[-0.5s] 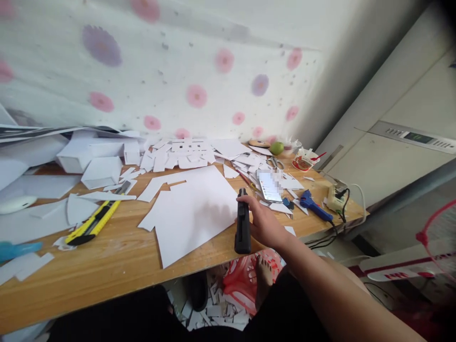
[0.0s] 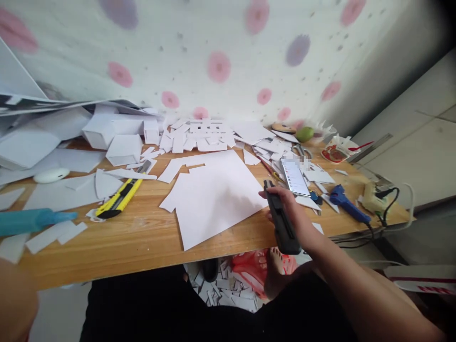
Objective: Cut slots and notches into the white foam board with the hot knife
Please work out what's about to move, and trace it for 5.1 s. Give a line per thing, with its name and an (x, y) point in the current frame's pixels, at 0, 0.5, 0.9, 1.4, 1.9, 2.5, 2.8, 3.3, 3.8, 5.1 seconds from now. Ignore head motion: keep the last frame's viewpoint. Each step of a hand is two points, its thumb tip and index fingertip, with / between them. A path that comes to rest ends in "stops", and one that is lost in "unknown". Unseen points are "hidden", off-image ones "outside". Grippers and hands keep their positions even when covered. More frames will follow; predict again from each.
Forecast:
black utility knife: (281, 219) (298, 247) (246, 266) (235, 267) (234, 268) (222, 274) (219, 280) (219, 286) (222, 292) (247, 219)
right hand: (270, 212)/(270, 190) (257, 238)/(259, 221) (218, 249)/(218, 238) (211, 246)/(208, 234) (212, 245)/(207, 235) (209, 248)/(203, 238) (209, 251)/(203, 245) (211, 258)/(203, 250) (212, 262)/(205, 254) (220, 235)/(214, 223)

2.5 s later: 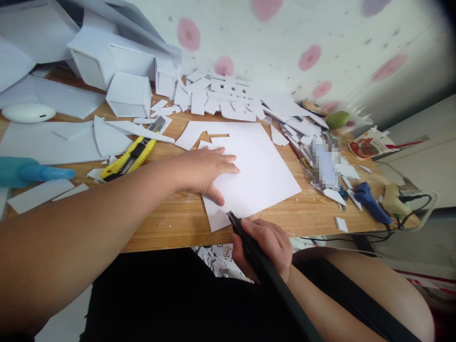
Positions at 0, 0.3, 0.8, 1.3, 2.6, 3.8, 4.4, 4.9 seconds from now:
black utility knife: (266, 271) (262, 277) (262, 283) (264, 290) (287, 209) (292, 209) (298, 204) (309, 199)
right hand: (240, 235)/(240, 226) (241, 239)/(239, 233) (243, 247)/(241, 240) (243, 251)/(242, 244) (250, 221)/(244, 207) (253, 220)/(245, 211) (263, 219)/(253, 210) (272, 215)/(266, 205)

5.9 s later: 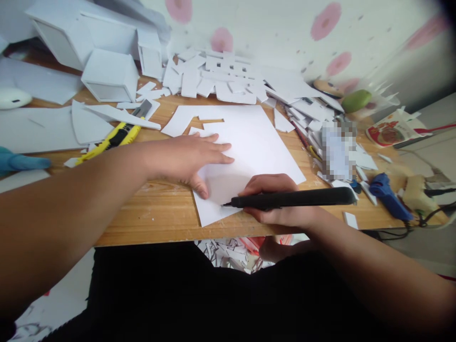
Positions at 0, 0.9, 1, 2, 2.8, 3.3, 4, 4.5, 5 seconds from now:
black utility knife: (289, 199) (303, 205) (306, 207) (331, 221) (298, 212) (299, 213) (298, 213) (295, 220) (296, 224)
left hand: (206, 195)/(232, 162) (206, 195)/(230, 161) (207, 195)/(230, 161) (212, 156)/(211, 139) (223, 189)/(238, 179) stops
right hand: (244, 211)/(240, 204) (263, 214)/(259, 211) (265, 215)/(261, 212) (293, 201)/(293, 191) (260, 193)/(266, 181) (260, 193)/(263, 182) (261, 193)/(262, 182) (261, 197)/(261, 188) (262, 201)/(263, 191)

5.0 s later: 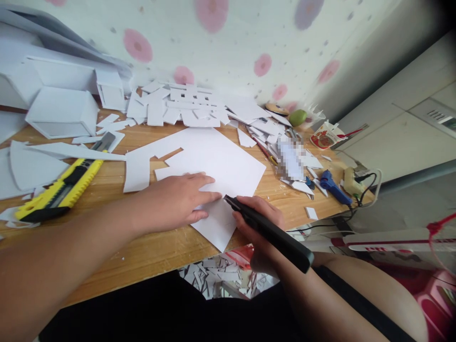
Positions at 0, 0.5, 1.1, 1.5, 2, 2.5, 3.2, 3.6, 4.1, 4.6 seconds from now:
black utility knife: (266, 229) (271, 236) (281, 256) (285, 265) (274, 202) (271, 201) (271, 206) (274, 208) (273, 202) (274, 207)
right hand: (236, 214)/(235, 204) (240, 221)/(239, 210) (248, 233)/(247, 222) (252, 241)/(253, 229) (242, 200)/(238, 188) (239, 202)/(236, 190) (240, 203)/(236, 193) (241, 206)/(238, 195) (241, 202)/(238, 189) (240, 205)/(237, 195)

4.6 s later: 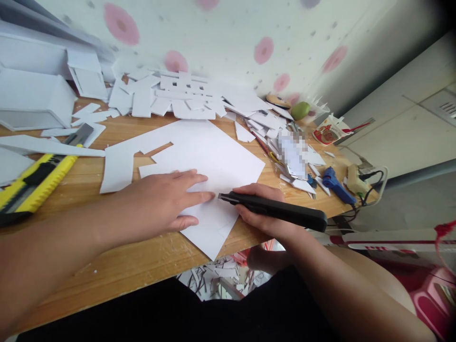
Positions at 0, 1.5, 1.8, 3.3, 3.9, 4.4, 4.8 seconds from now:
black utility knife: (273, 210) (290, 209) (294, 205) (285, 160) (270, 196) (269, 198) (270, 206)
right hand: (235, 207)/(232, 196) (256, 213)/(246, 205) (259, 212)/(248, 205) (264, 179)/(259, 172) (232, 200)/(232, 187) (232, 202)/(229, 190) (231, 206)/(228, 196)

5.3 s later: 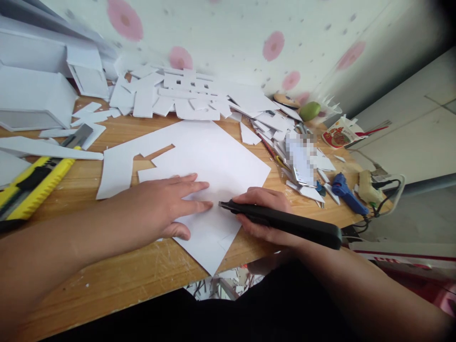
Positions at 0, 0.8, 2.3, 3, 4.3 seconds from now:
black utility knife: (279, 220) (285, 227) (300, 230) (284, 206) (283, 251)
large notched white foam board: (204, 181) (203, 180) (205, 181) (203, 181) (194, 185)
left hand: (187, 228)/(210, 206) (185, 227)/(209, 206) (192, 228)/(209, 206) (211, 274)/(221, 223) (180, 262)/(203, 231)
right hand: (238, 216)/(233, 207) (243, 221)/(239, 211) (256, 230)/(249, 220) (249, 224)/(246, 213) (237, 247)/(230, 238)

